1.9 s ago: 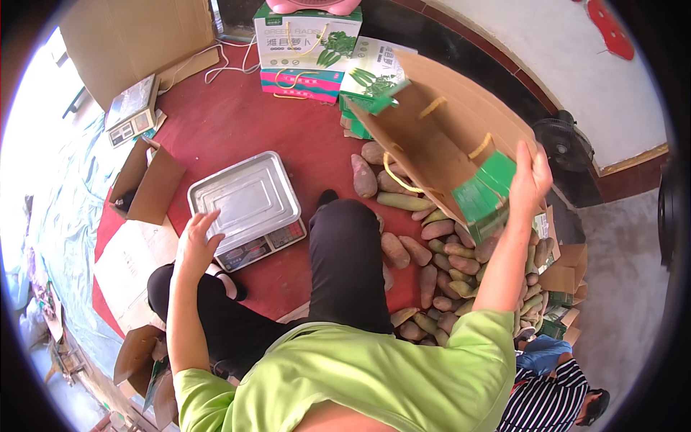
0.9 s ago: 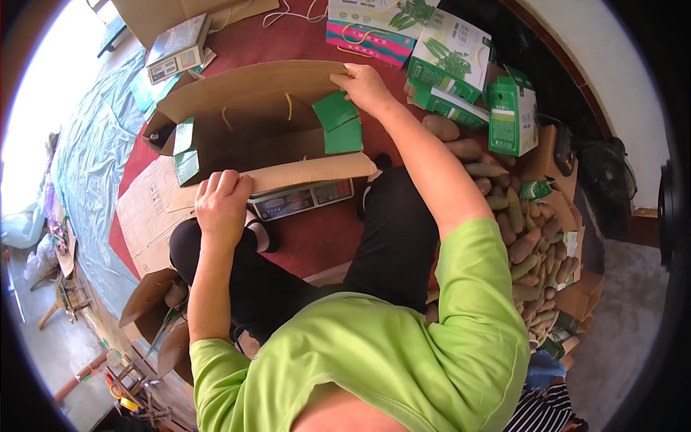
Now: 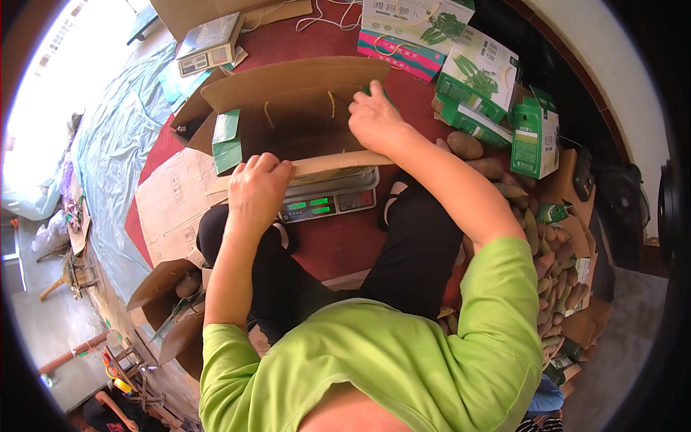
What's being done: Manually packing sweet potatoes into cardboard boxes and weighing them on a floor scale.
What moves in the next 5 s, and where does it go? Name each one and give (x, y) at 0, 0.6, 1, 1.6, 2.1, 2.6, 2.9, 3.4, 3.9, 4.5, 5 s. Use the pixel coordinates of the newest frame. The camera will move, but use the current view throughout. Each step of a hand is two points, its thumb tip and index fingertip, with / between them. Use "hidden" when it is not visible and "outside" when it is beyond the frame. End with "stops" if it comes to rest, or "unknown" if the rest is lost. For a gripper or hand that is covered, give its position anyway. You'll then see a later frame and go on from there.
open cardboard box with yellow rope handles: (297, 121) (301, 123) (300, 122) (303, 123) (313, 123) (320, 126) (322, 125) (312, 123) stops
reddish-brown tapered sweet potato: (471, 251) (471, 251) (471, 251) (471, 251) (471, 251) (471, 251) (471, 251) (471, 251) (465, 247) (463, 264) (482, 138)
left hand: (288, 174)/(288, 166) (239, 152)/(249, 134) (201, 164)/(206, 132) (184, 143)/(190, 126) (229, 164)/(227, 126) (238, 164)/(239, 154) (239, 168)/(242, 158) (230, 179)/(238, 165) (231, 184)/(239, 166) (238, 184)/(246, 168) (241, 183)/(250, 170)
right hand: (365, 130)/(367, 126) (410, 129)/(396, 106) (404, 128)/(393, 102) (404, 127)/(396, 104) (445, 167)/(442, 157) (426, 260)/(423, 257) (448, 260)/(449, 256) (473, 264)/(479, 250) (462, 267)/(474, 255) (453, 272)/(463, 271) (472, 172)/(485, 136)

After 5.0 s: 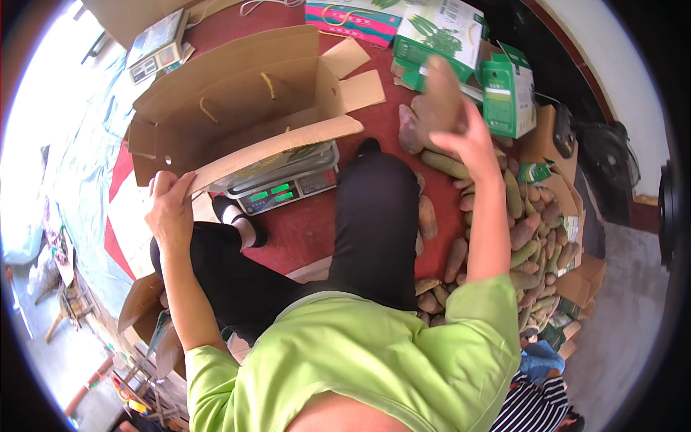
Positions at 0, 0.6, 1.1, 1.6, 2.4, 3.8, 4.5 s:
reddish-brown tapered sweet potato: (441, 99) hidden hidden hidden hidden (289, 121) (289, 121)
long brown sweet potato: (456, 259) (456, 259) (456, 259) (456, 250) (435, 252) (427, 65) hidden
left hand: (185, 191)/(190, 175) (186, 183)/(192, 168) (182, 184)/(183, 171) (174, 183)/(176, 168) (170, 182)/(172, 168) (189, 188)/(192, 173) (187, 187)/(191, 171)
right hand: (434, 138)/(446, 96) (286, 121)/(285, 107) (358, 78)/(354, 67) (445, 258)/(455, 256) (432, 264)/(452, 254) (442, 78)/(480, 44) (214, 114)/(209, 104)

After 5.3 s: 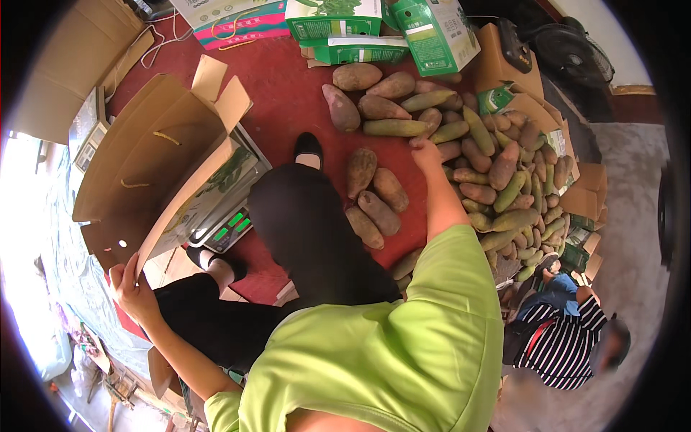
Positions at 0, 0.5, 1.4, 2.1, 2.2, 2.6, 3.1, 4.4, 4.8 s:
open cardboard box with yellow rope handles: (167, 173) (162, 177) (152, 183) (144, 196) (142, 198) (142, 194) (149, 183) (161, 172) (166, 170)
long slender green sweet potato: (395, 129) (393, 130) (379, 142) (343, 64) (277, 65) (166, 185) hidden hidden hidden
left hand: (138, 269)/(133, 255) (139, 275)/(132, 262) (144, 275)/(136, 259) (151, 274)/(147, 263) (151, 274)/(147, 264) (149, 274)/(144, 261) (143, 271)/(138, 258) (101, 270)/(106, 261) (114, 267)/(118, 258)
right hand: (411, 149)/(415, 141) (413, 143)/(429, 119) (394, 165)/(398, 162) (403, 98)/(397, 93) (349, 81)/(343, 74) (173, 173)/(187, 155) (245, 87)/(242, 74) (456, 218)/(458, 207) (468, 221)/(467, 218)

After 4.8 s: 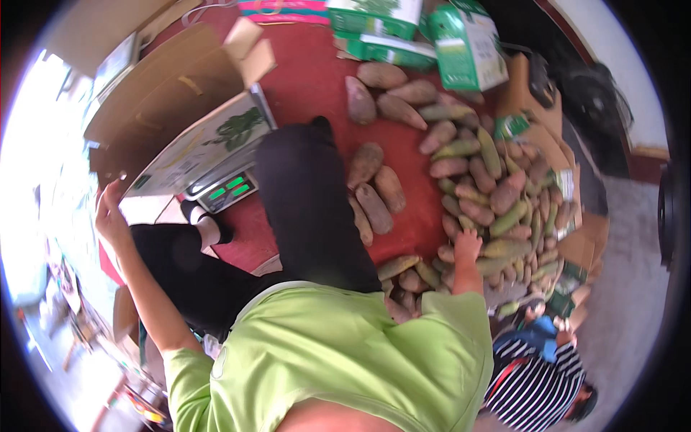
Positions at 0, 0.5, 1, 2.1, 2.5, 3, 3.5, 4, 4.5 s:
open cardboard box with yellow rope handles: (184, 113) (163, 123) (150, 127) (168, 117) (177, 115) (175, 113) (178, 108) (168, 133) (153, 135)
long yellow-green sweet potato: (468, 225) (474, 209) (427, 97) (213, 117) stops
plump pointed green sweet potato: (489, 264) (489, 264) (489, 264) (489, 264) (489, 264) (489, 264) (489, 264) (471, 227) (412, 137)
left hand: (108, 189)/(115, 183) (127, 187)/(128, 190) (139, 202)/(138, 193) (119, 198)/(117, 187) (103, 194)/(105, 185) (102, 188)/(105, 178) (102, 191)/(107, 181) (117, 188)/(120, 183) (128, 196)/(128, 193)
right hand: (462, 240)/(462, 236) (466, 225)/(473, 211) (465, 106)/(471, 89) (217, 78)/(220, 62) (390, 227)/(391, 226) (425, 258)/(427, 255) (463, 250)/(462, 246) (500, 213)/(497, 209) (511, 131)/(502, 115)

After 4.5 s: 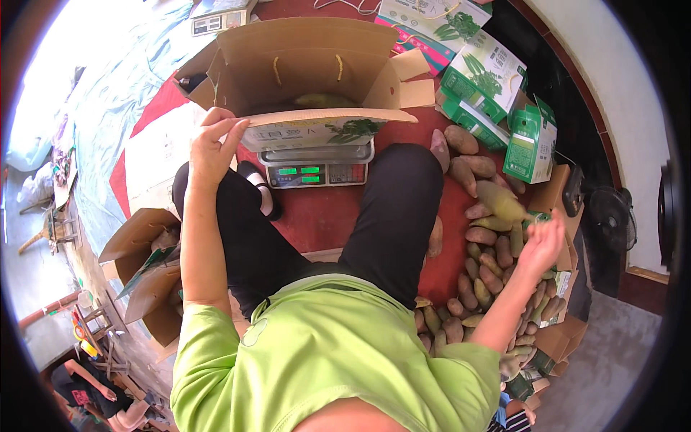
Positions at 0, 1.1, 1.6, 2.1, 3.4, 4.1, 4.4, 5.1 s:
plump pointed green sweet potato: (501, 202) hidden hidden hidden (325, 103) hidden hidden hidden
dark olive-green sweet potato: hidden hidden hidden hidden (465, 243) (362, 87) hidden hidden
tapered yellow-green sweet potato: (421, 302) (421, 302) (421, 302) (421, 302) (421, 302) (421, 302) (421, 302) (402, 283)
left hand: (244, 123)/(242, 121) (237, 116)/(237, 113) (214, 101)/(219, 94) (206, 95)/(210, 90) (241, 117)/(237, 117) (234, 115)/(234, 113) (224, 111)/(229, 108) (218, 109)/(223, 108)
right hand: (557, 221)/(554, 209) (471, 157)/(467, 152) (407, 323)/(405, 325) (429, 331)/(433, 327) (476, 252)/(486, 241) (461, 106)/(458, 102) (435, 243)/(437, 241) (395, 286)/(406, 283)

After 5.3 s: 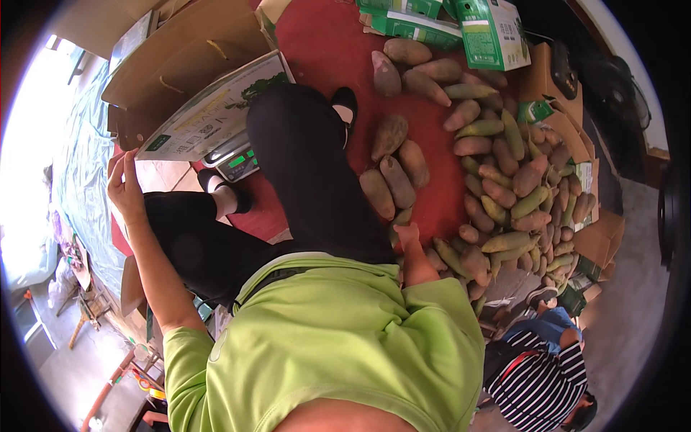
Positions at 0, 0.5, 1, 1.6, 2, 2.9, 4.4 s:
open cardboard box with yellow rope handles: (200, 81) (188, 86) (177, 87) (176, 93) (188, 94) (192, 85) (182, 89)
tapered yellow-green sweet potato: (402, 221) (417, 225) (434, 128) (158, 103) hidden hidden (171, 107)
left hand: (129, 154)/(134, 149) (139, 160)/(141, 158) (143, 162)/(146, 159) (142, 160)/(144, 157) (133, 164)/(136, 158) (125, 157)/(132, 150) (138, 155)/(142, 150)
right hand: (395, 227)/(408, 222) (404, 229)/(417, 229) (433, 137)/(454, 122) (246, 56)/(249, 43) (395, 169)/(399, 166) (439, 268)/(444, 267) (409, 258)/(417, 245)

